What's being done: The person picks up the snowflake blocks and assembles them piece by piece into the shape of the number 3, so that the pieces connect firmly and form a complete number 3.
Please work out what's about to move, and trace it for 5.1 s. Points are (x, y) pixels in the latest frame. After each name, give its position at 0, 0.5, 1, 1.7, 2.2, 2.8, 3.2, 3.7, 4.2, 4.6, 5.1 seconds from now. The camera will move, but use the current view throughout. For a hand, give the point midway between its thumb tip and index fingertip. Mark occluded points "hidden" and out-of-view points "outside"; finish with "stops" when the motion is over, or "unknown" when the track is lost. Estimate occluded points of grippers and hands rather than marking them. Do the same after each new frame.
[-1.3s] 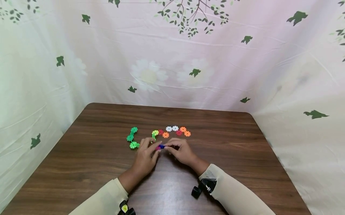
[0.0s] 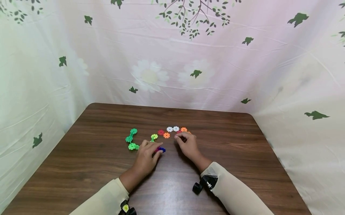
red snowflake block: (179, 133) (179, 133) (179, 133) (180, 132) (181, 133) (181, 134) (181, 133) (181, 133) (178, 135) (175, 140) (170, 148)
right hand: (177, 137) (180, 135) (183, 133) (180, 133) (181, 134) (182, 135) (181, 136) (179, 133) (178, 135) (174, 142) (171, 150)

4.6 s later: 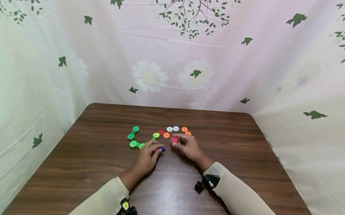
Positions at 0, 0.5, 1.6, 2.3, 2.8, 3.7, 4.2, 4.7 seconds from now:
red snowflake block: (175, 140) (170, 148) (169, 151) (168, 150) (167, 151) stops
right hand: (174, 141) (171, 150) (170, 153) (169, 153) (169, 152) (170, 152) (172, 144) (174, 139)

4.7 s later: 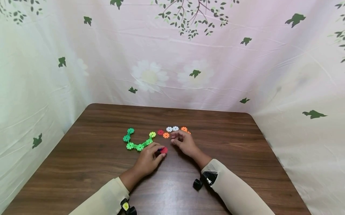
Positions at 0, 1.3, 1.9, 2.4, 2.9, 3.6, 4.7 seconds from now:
white snowflake block: (176, 128) (176, 128) (175, 129) (177, 130) (179, 130) (174, 137) (170, 144)
right hand: (173, 139) (178, 128) (177, 131) (178, 130) (178, 131) (176, 136) (172, 146)

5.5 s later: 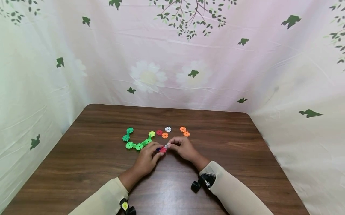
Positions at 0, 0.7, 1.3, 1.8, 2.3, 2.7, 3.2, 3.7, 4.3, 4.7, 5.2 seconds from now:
right hand: (169, 148) (169, 150) (168, 150) (168, 149) (167, 149) (170, 142) (171, 135) (171, 130) stops

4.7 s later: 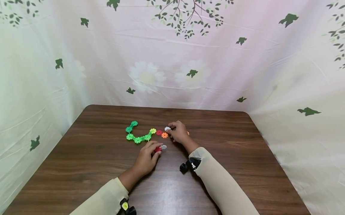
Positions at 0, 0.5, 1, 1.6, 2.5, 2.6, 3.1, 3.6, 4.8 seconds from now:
white snowflake block: (167, 129) (168, 129) (170, 128) (170, 131) (170, 139) (170, 140) (170, 143) stops
right hand: (169, 129) (170, 130) (171, 129) (170, 132) (171, 140) (171, 141) (171, 144) (170, 146) (169, 147)

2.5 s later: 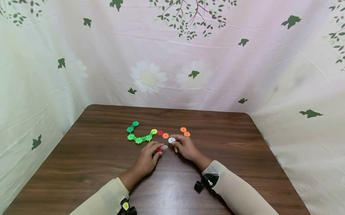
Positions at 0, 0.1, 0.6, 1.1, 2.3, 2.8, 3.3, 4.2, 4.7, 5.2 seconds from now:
white snowflake block: (171, 140) (171, 141) (170, 144) (170, 145) (170, 146) (169, 146) (168, 146) (164, 148) stops
right hand: (172, 141) (172, 142) (172, 145) (170, 147) (170, 148) (169, 147) (168, 147) (169, 148) (169, 145) (169, 140)

